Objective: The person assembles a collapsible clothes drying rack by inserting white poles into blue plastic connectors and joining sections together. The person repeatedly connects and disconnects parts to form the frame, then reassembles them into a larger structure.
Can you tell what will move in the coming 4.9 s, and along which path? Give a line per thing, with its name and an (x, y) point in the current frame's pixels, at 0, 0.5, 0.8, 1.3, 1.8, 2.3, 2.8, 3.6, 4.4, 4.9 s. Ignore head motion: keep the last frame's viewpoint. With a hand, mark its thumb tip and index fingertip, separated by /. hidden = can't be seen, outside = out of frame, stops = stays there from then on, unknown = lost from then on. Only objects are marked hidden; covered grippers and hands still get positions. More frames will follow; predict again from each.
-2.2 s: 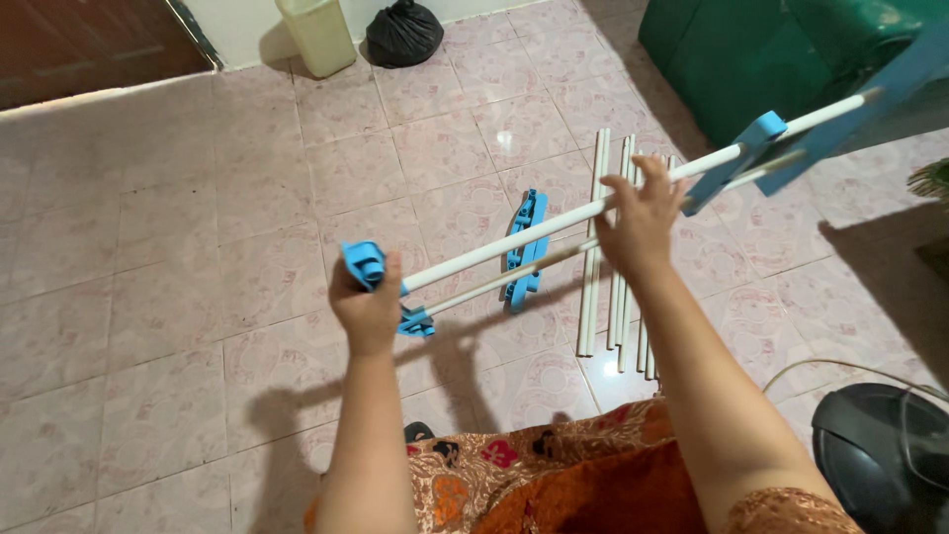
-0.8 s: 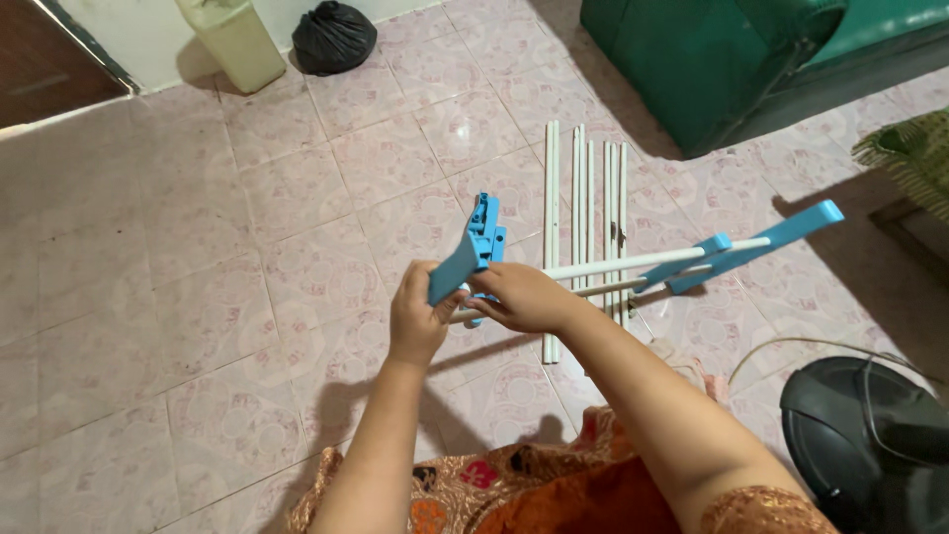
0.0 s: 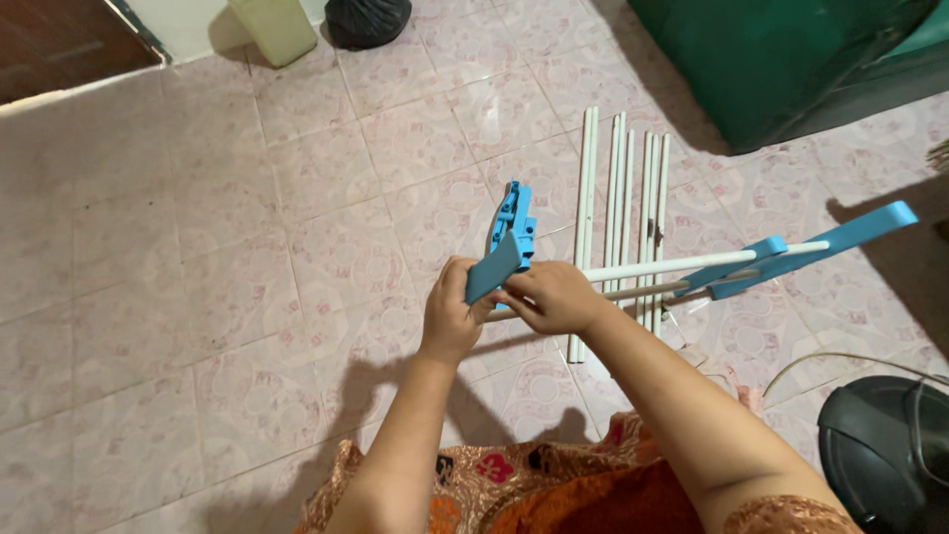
blue and white drying rack side frame: (638, 282) (636, 282) (639, 278) (640, 274) (637, 282) (627, 256) (604, 234) (601, 255) (604, 262) (604, 262)
left hand: (508, 293)/(483, 271) (507, 299)/(483, 274) (511, 295)/(485, 271) (508, 300)/(484, 272) (508, 298)/(484, 268) (493, 268)/(477, 273) (500, 263)/(483, 259) (498, 261)/(484, 267) (516, 272)/(456, 245) (509, 283)/(479, 274)
right hand: (501, 298)/(510, 297) (498, 307)/(505, 295) (500, 305)/(506, 294) (503, 308)/(515, 301) (502, 304)/(508, 304) (504, 276)/(514, 247) (506, 311)/(502, 294) (511, 313)/(496, 288) (517, 320)/(511, 296) (515, 317)/(512, 297)

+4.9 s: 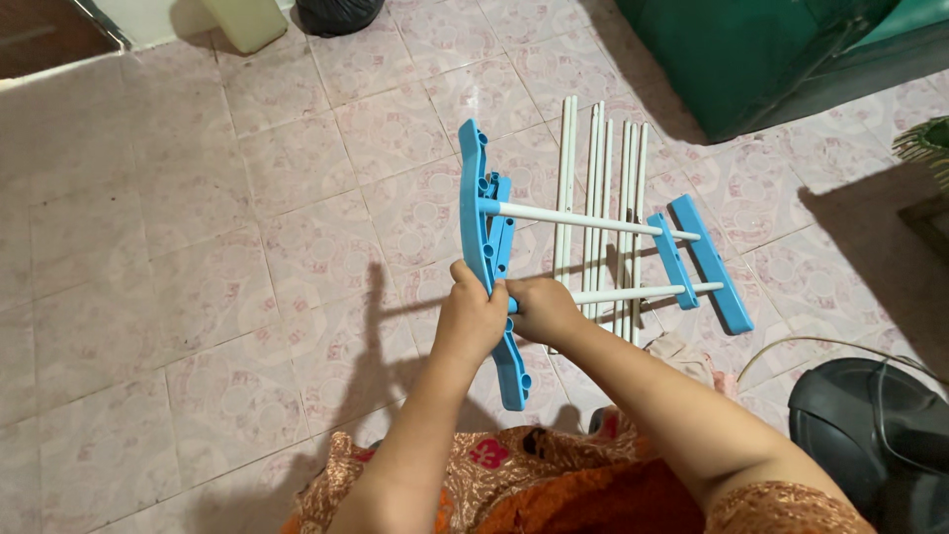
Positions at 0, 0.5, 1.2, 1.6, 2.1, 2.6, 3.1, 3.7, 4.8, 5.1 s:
blue and white drying rack side frame: (593, 260) (592, 258) (596, 260) (588, 258) (587, 257) (575, 273) (590, 286) (591, 292) (593, 292) (621, 285)
left hand: (499, 281)/(469, 273) (504, 284)/(472, 277) (497, 282)/(479, 281) (490, 281)/(469, 283) (497, 286)/(476, 287) (471, 258)/(456, 263) (499, 290)/(488, 285) (493, 272)/(481, 281) (491, 258)/(495, 264) (483, 257)/(505, 263)
right hand: (504, 315)/(501, 295) (508, 317)/(503, 296) (509, 322)/(506, 304) (512, 304)/(527, 306) (523, 306)/(532, 305) (507, 350)/(501, 316) (501, 267)/(502, 246) (499, 280)/(504, 273) (506, 282)/(506, 270) (540, 251)/(544, 235)

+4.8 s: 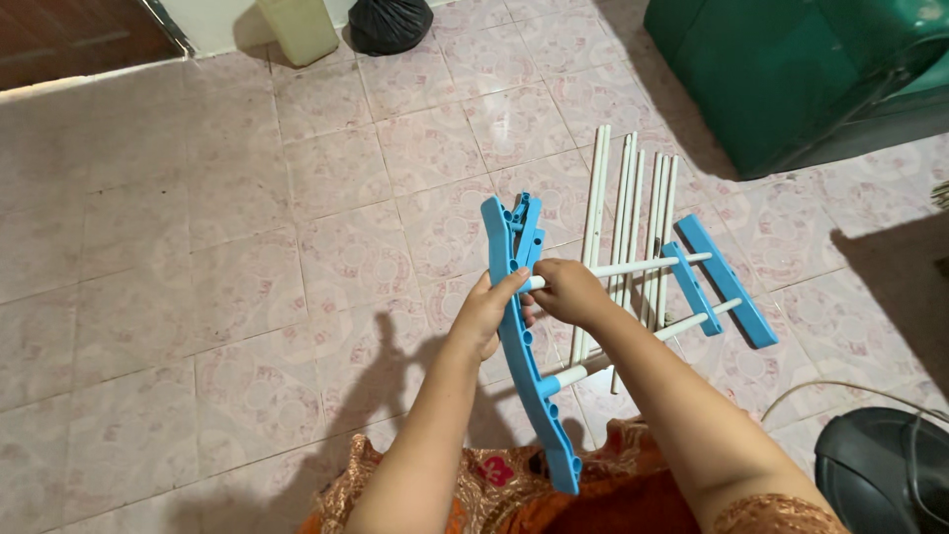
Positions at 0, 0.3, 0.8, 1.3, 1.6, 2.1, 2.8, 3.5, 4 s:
blue and white drying rack side frame: (623, 309) (652, 304) (751, 296) (508, 300) (475, 299) (479, 300) (461, 312) (482, 298) (478, 292)
left hand: (525, 268)/(527, 274) (516, 267)/(535, 274) (573, 304)/(577, 288) (590, 370)/(559, 356) (561, 360)/(525, 346) (547, 350)/(520, 338) (547, 334)/(537, 322) (608, 308)/(612, 303) (595, 303)/(597, 297)
right hand: (534, 293)/(535, 281) (572, 264)/(577, 249) (800, 237)/(772, 255) (644, 200)/(635, 237) (595, 210)/(593, 242) (586, 219)/(576, 235) (591, 312)/(599, 303) (616, 291)/(623, 259) (602, 279)/(614, 247)

